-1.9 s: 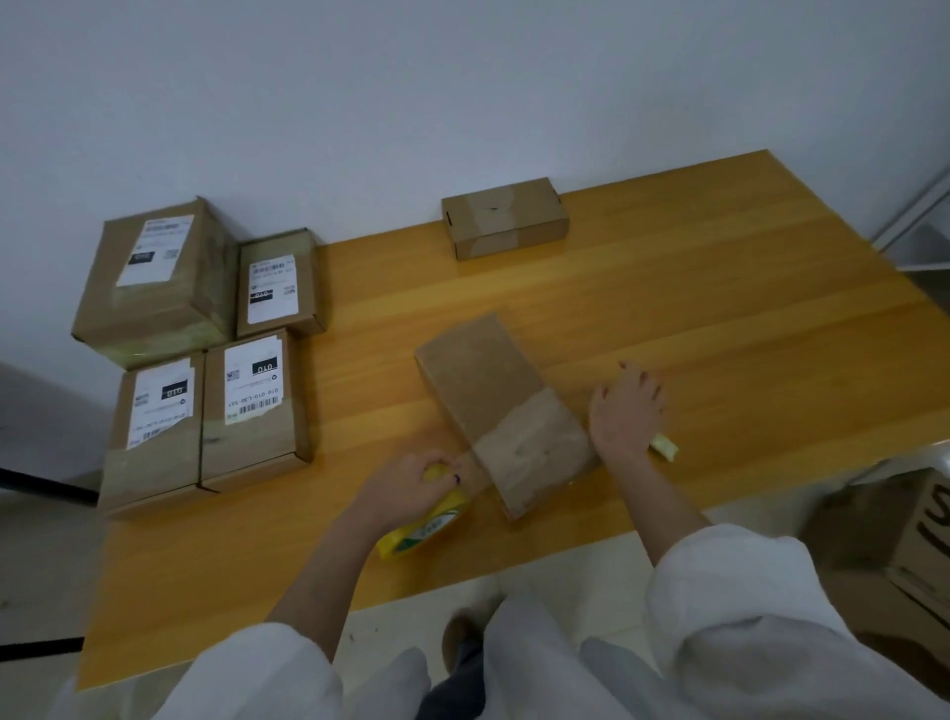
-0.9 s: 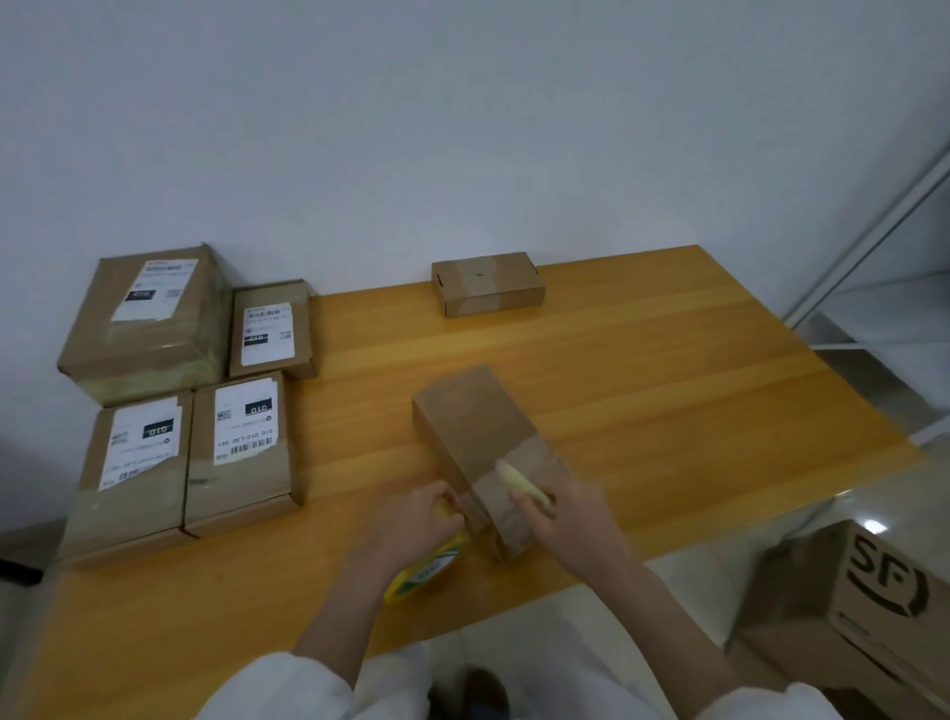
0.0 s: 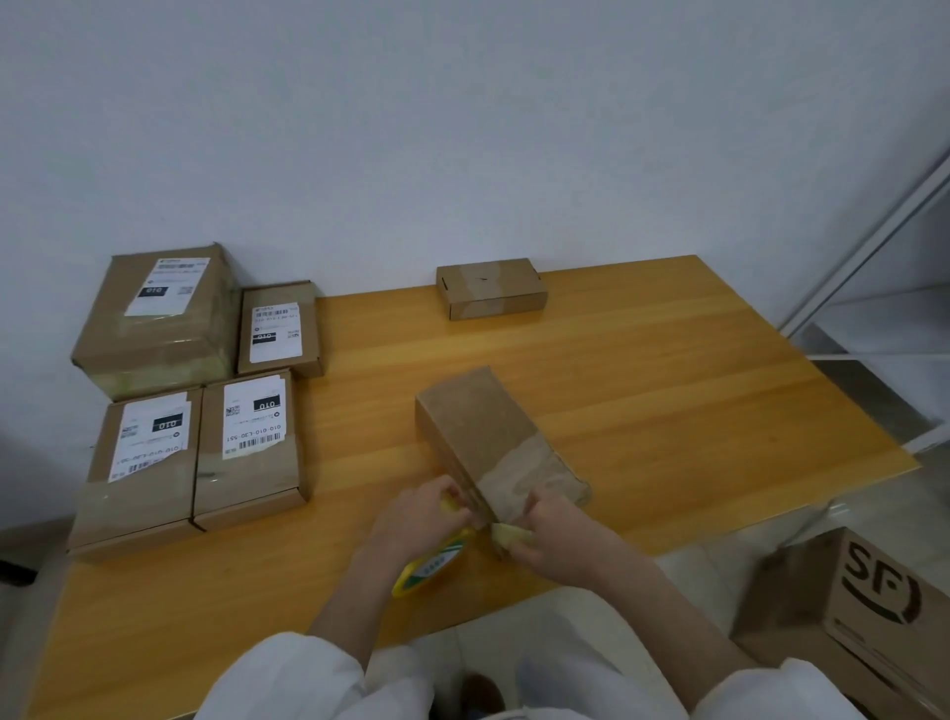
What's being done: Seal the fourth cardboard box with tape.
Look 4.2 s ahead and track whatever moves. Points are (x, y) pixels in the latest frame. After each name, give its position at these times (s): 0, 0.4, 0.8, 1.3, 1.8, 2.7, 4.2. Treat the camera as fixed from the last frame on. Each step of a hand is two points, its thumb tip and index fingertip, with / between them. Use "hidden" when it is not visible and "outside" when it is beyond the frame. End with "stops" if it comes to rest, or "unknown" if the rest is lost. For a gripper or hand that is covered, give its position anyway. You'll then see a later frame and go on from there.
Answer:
long taped cardboard box: (496, 454) (496, 454) (494, 444) (497, 444) (493, 448) (493, 443) (510, 439)
yellow tape roll: (432, 560) (428, 559) (428, 557) (430, 558) (425, 558) (389, 578) (405, 474)
pale yellow utility knife: (509, 534) (531, 431) (497, 455) (484, 455) (477, 455) (483, 452) (439, 408)
left hand: (472, 505)/(462, 501) (469, 505)/(462, 503) (466, 507)/(460, 503) (469, 509)/(462, 507) (467, 511)/(463, 510) (421, 536)/(436, 534) (425, 485)/(382, 418)
right hand: (503, 533)/(531, 546) (540, 451)/(516, 409) (481, 472)/(502, 495) (478, 490)/(495, 465) (477, 488)/(501, 464) (496, 489)/(499, 468) (427, 449)/(423, 431)

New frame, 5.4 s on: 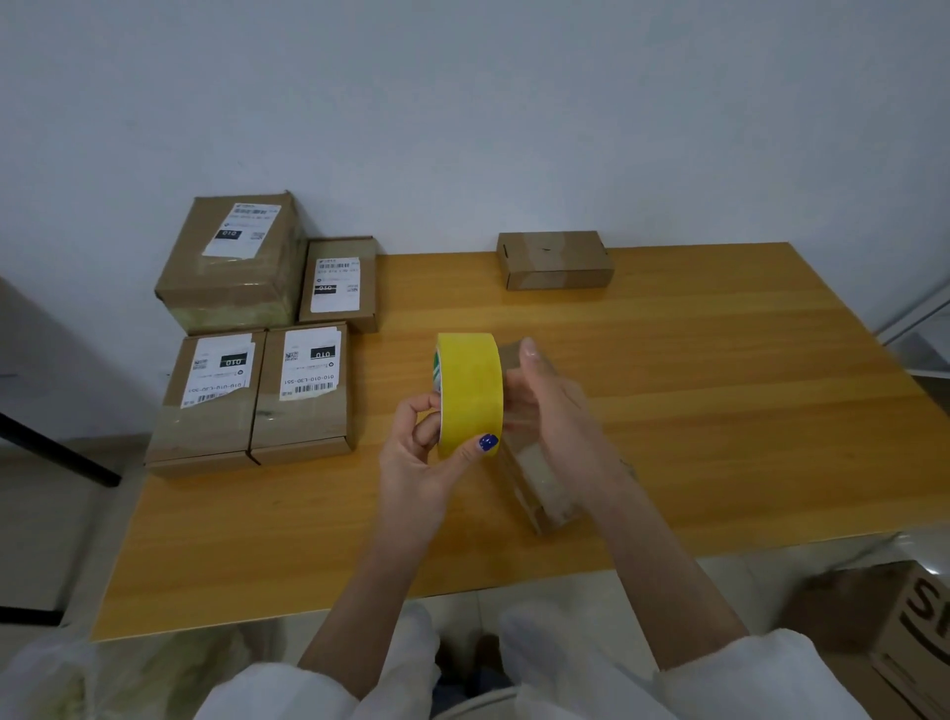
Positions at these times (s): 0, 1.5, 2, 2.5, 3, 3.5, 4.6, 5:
yellow tape roll: (468, 392) (445, 377) (444, 378) (443, 373) (442, 368) (443, 369) (440, 376) (423, 377)
left hand: (486, 443)/(457, 405) (484, 425)/(447, 389) (486, 422)/(448, 387) (486, 415)/(446, 382) (483, 407)/(444, 374) (483, 404)/(445, 374) (477, 408)/(444, 382) (476, 399)/(435, 382)
right hand: (517, 341)/(472, 387) (476, 379)/(439, 356) (473, 373)/(433, 363) (464, 366)/(428, 371) (466, 363)/(433, 363) (469, 372)/(439, 352) (471, 373)/(437, 354) (480, 375)/(477, 355)

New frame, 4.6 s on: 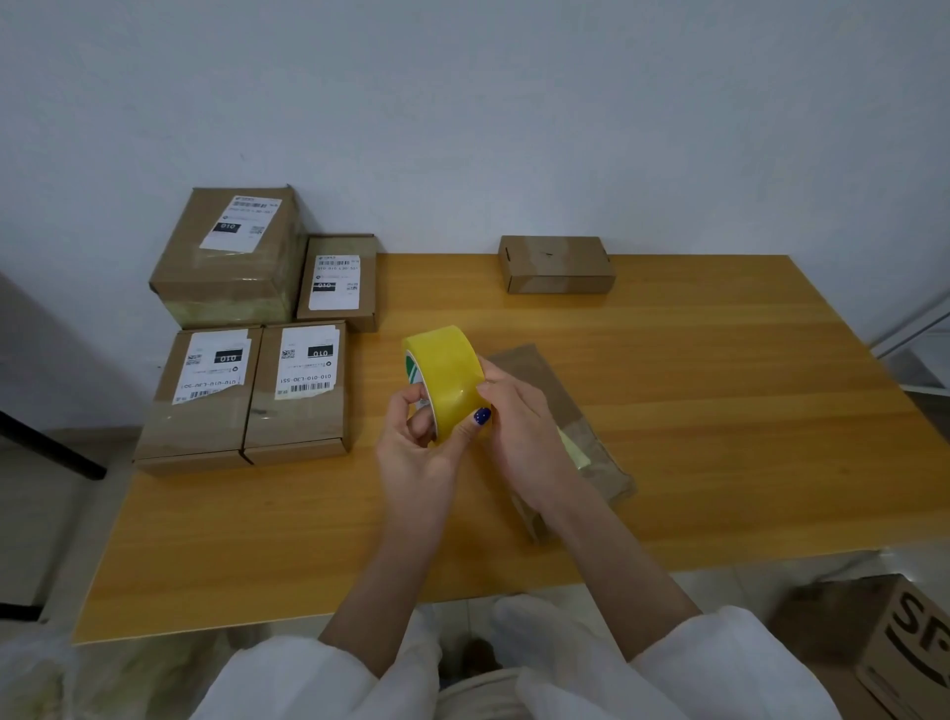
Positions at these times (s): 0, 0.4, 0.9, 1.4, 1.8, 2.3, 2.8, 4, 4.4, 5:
yellow tape roll: (444, 382) (425, 382) (426, 380) (421, 391) (426, 395) (441, 398) (447, 406) (485, 434) (502, 444) (433, 492)
left hand: (480, 416)/(448, 389) (479, 405)/(438, 387) (479, 417)/(451, 393) (475, 437)/(450, 406) (477, 442)/(452, 415) (489, 418)/(450, 399) (500, 420)/(464, 410) (516, 440)/(482, 412) (521, 454)/(511, 424) (463, 510)/(450, 492)
right hand: (476, 380)/(440, 359) (484, 381)/(481, 361) (499, 378)/(488, 372) (500, 429)/(504, 421) (495, 415)/(502, 419) (491, 391)/(494, 370) (506, 390)/(492, 395) (491, 397)/(488, 400) (500, 353)/(526, 327) (459, 418)/(489, 402)

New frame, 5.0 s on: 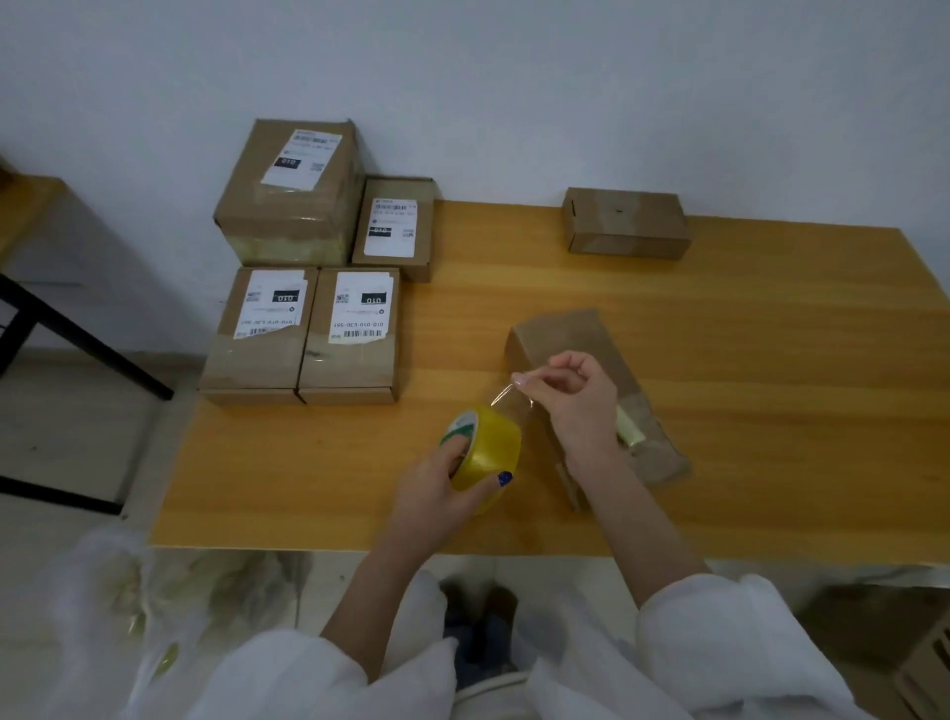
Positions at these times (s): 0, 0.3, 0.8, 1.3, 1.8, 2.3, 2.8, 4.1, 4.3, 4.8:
long taped cardboard box: (612, 389) (612, 389) (612, 389) (612, 389) (612, 389) (612, 389) (625, 386) (580, 405) (584, 361) (614, 195)
yellow tape roll: (481, 453) (433, 422) (427, 393) (408, 401) (419, 425) (424, 435) (481, 429) stops
pale yellow utility knife: (626, 428) (626, 428) (626, 428) (626, 428) (626, 428) (660, 379) (682, 447) (710, 467) stops
left hand: (509, 474)/(496, 454) (473, 457)/(457, 434) (489, 445)/(463, 422) (481, 448)/(454, 422) (444, 504)/(447, 468) (462, 494)/(452, 449) (570, 508)/(605, 476) (526, 402)/(510, 376) (528, 354)/(504, 349) (536, 247)/(553, 258)
right hand: (512, 381)/(545, 367) (485, 373)/(527, 363) (481, 347)/(525, 327) (468, 355)/(510, 349) (643, 387)/(643, 396) (654, 398)/(662, 405) (689, 437)/(709, 429) (596, 376)/(589, 379) (621, 320)/(594, 314) (705, 135)/(669, 121)

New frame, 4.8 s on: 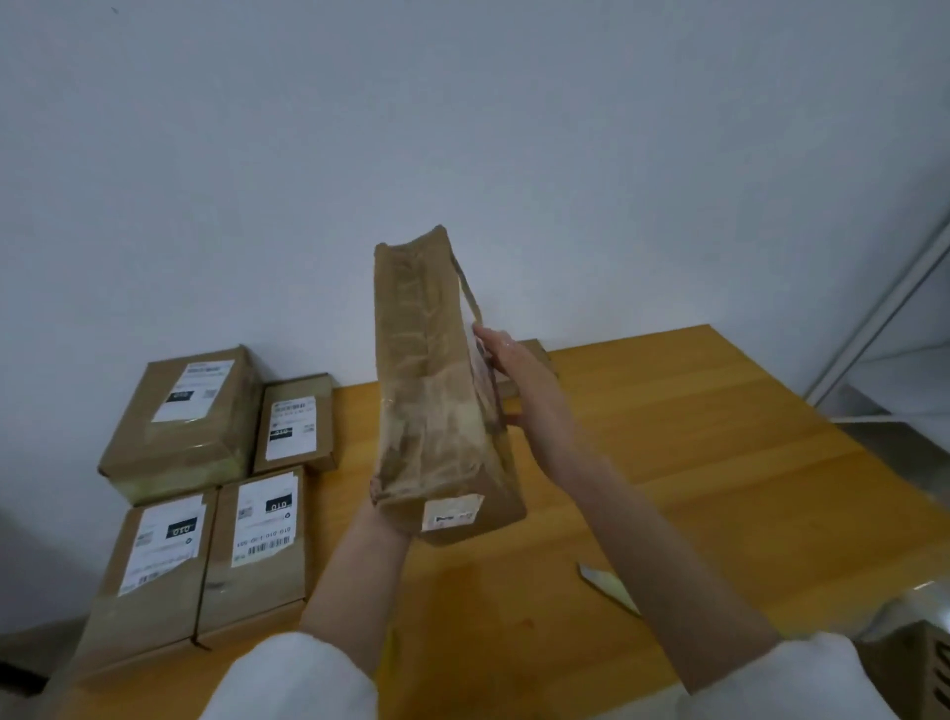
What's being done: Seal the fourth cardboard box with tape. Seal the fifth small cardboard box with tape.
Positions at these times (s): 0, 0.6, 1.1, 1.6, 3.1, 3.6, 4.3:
long taped cardboard box: (438, 389) (474, 348) (453, 351) (439, 361) (368, 417) stops
small flat cardboard box with black mark: (534, 356) (534, 356) (534, 356) (534, 356) (534, 356) (506, 356) (494, 455)
left hand: (407, 426)/(427, 429) (437, 352)/(457, 349) (375, 360)/(404, 369) (366, 429)/(362, 424) (428, 381)/(423, 366) (486, 387)/(461, 382) (463, 510)/(432, 476)
right hand: (487, 337)/(469, 324) (486, 312)/(535, 293) (505, 315)/(484, 330) (567, 343)/(537, 353) (504, 370)/(507, 381) (540, 355)/(550, 358) (552, 467)/(563, 456)

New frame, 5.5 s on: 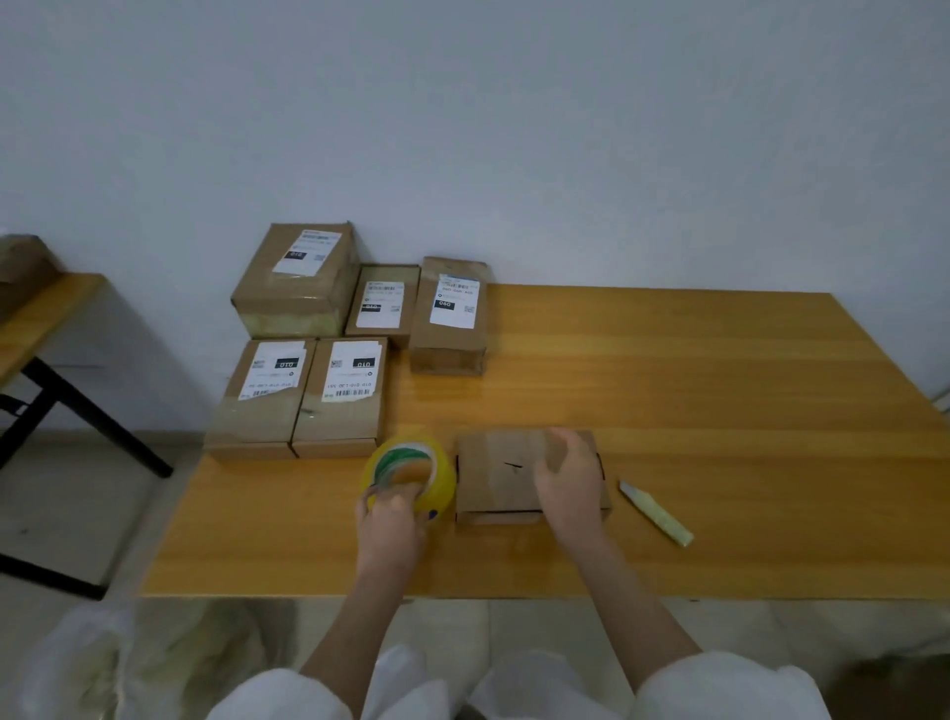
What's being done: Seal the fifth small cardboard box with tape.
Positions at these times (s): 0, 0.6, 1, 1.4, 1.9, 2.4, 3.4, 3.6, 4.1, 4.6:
small flat cardboard box with black mark: (527, 475) (569, 501) (569, 501) (569, 501) (569, 501) (569, 501) (569, 501) (569, 501) (527, 471) (550, 456)
yellow tape roll: (408, 477) (466, 435) (489, 431) (485, 432) (506, 470) (530, 479) (554, 431) (546, 429) (686, 442) (748, 459)
left hand: (419, 500)/(424, 475) (472, 487)/(473, 453) (490, 481)/(491, 447) (487, 475)/(489, 438) (510, 492)/(513, 469) (529, 484)/(499, 434) (520, 375)/(538, 368) (493, 357)/(503, 316) (609, 496)/(577, 439) (560, 530)/(579, 481)
right hand: (539, 454)/(551, 425) (511, 410)/(505, 402) (535, 398)/(538, 388) (523, 397)/(536, 385) (529, 389)/(555, 375) (525, 388)/(548, 357) (547, 353)/(560, 320) (553, 352)/(570, 317) (703, 394)/(733, 371) (732, 390)/(762, 373)

